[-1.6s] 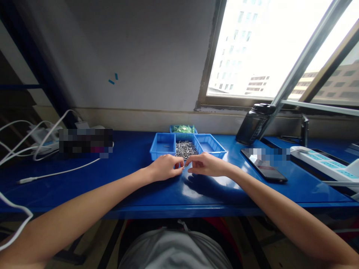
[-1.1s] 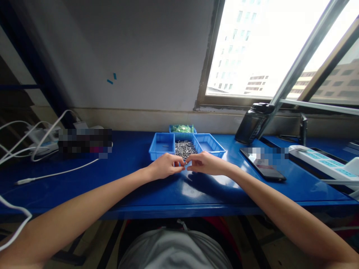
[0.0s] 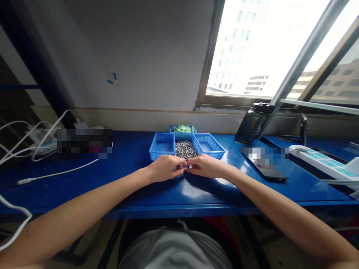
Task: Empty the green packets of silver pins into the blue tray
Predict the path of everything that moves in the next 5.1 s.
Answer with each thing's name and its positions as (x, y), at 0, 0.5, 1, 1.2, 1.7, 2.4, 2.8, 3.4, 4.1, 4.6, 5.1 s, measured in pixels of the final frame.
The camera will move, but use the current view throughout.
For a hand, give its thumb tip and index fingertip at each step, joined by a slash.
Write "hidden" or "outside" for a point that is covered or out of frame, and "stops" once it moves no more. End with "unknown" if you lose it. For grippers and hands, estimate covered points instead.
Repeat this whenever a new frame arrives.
silver pin: (186, 166) (184, 161) (167, 142) (167, 145) hidden hidden (164, 147) stops
left hand: (184, 169)/(184, 170) (179, 167)/(178, 168) (165, 145)/(163, 146) (167, 146)/(164, 148) (176, 154)/(172, 155) (177, 154)/(173, 152) (183, 174)/(180, 174) (182, 171)/(181, 171) (182, 171)/(184, 169) (182, 171)/(183, 169) (181, 170)/(179, 172)
right hand: (190, 171)/(190, 172) (188, 169)/(186, 167) (190, 165)/(188, 163) (191, 164)/(190, 161) (192, 164)/(190, 160) (192, 163)/(190, 162) (193, 163)/(192, 164) (193, 165)/(192, 166) (195, 168)/(194, 169) (194, 167)/(193, 169) (191, 170)/(190, 169)

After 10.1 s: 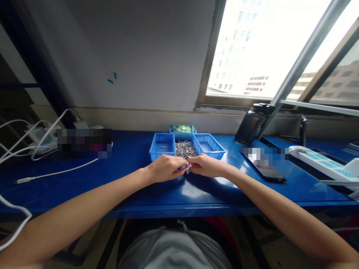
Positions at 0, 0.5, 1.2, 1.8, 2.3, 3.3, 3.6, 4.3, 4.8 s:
silver pin: (188, 166) (189, 166) (185, 163) (185, 161) (185, 160) (188, 164) (186, 159) (186, 162) (187, 165)
left hand: (186, 169)/(187, 168) (186, 172)/(188, 168) (181, 170)/(180, 170) (180, 169)/(179, 168) (182, 167)/(179, 168) (186, 169)/(189, 167) (182, 164)/(182, 164) (183, 165)/(184, 164) (185, 168)/(186, 167)
right hand: (192, 169)/(193, 171) (191, 169)/(191, 171) (189, 167)/(188, 168) (188, 171)/(189, 171) (191, 167)/(189, 169) (189, 170)/(190, 169) (189, 164)/(190, 163) (188, 167)/(189, 168) (188, 168)/(189, 171)

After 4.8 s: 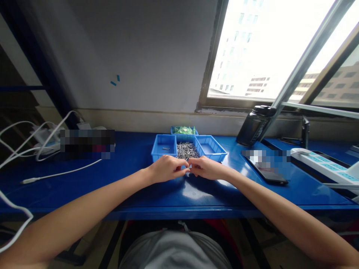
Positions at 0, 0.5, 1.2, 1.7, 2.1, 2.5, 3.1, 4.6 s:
silver pin: (189, 167) (185, 156) (185, 162) (187, 167) (186, 164) (187, 165) (187, 163) (188, 166)
left hand: (187, 170)/(188, 168) (177, 158)/(177, 158) (182, 164)/(177, 164) (183, 171)/(180, 171) (183, 169)/(179, 172) (184, 168)/(185, 167) (182, 170)/(184, 170) (187, 168)/(187, 168)
right hand: (189, 170)/(191, 172) (190, 163)/(188, 161) (191, 167)/(186, 163) (191, 169)/(188, 169) (190, 168)/(187, 168) (189, 170)/(188, 171) (190, 169)/(188, 169) (189, 169)/(193, 174)

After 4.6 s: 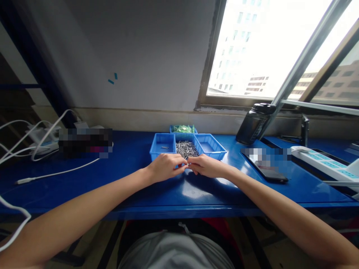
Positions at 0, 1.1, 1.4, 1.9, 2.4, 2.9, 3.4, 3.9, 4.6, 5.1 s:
left hand: (186, 167)/(187, 166) (182, 170)/(181, 171) (183, 167)/(182, 168) (183, 168)/(186, 167) (184, 168)/(185, 168) (183, 167)/(181, 168) (184, 169)/(186, 169) (182, 169)/(183, 169) (183, 167)/(182, 168) (184, 169)/(186, 169)
right hand: (189, 167)/(193, 172) (189, 168)/(188, 170) (191, 167)/(190, 169) (188, 169)/(189, 172) (189, 168)/(188, 169) (190, 167)/(189, 168) (189, 169)/(190, 171) (189, 169)/(187, 168) (191, 166)/(189, 167) (189, 169)/(191, 172)

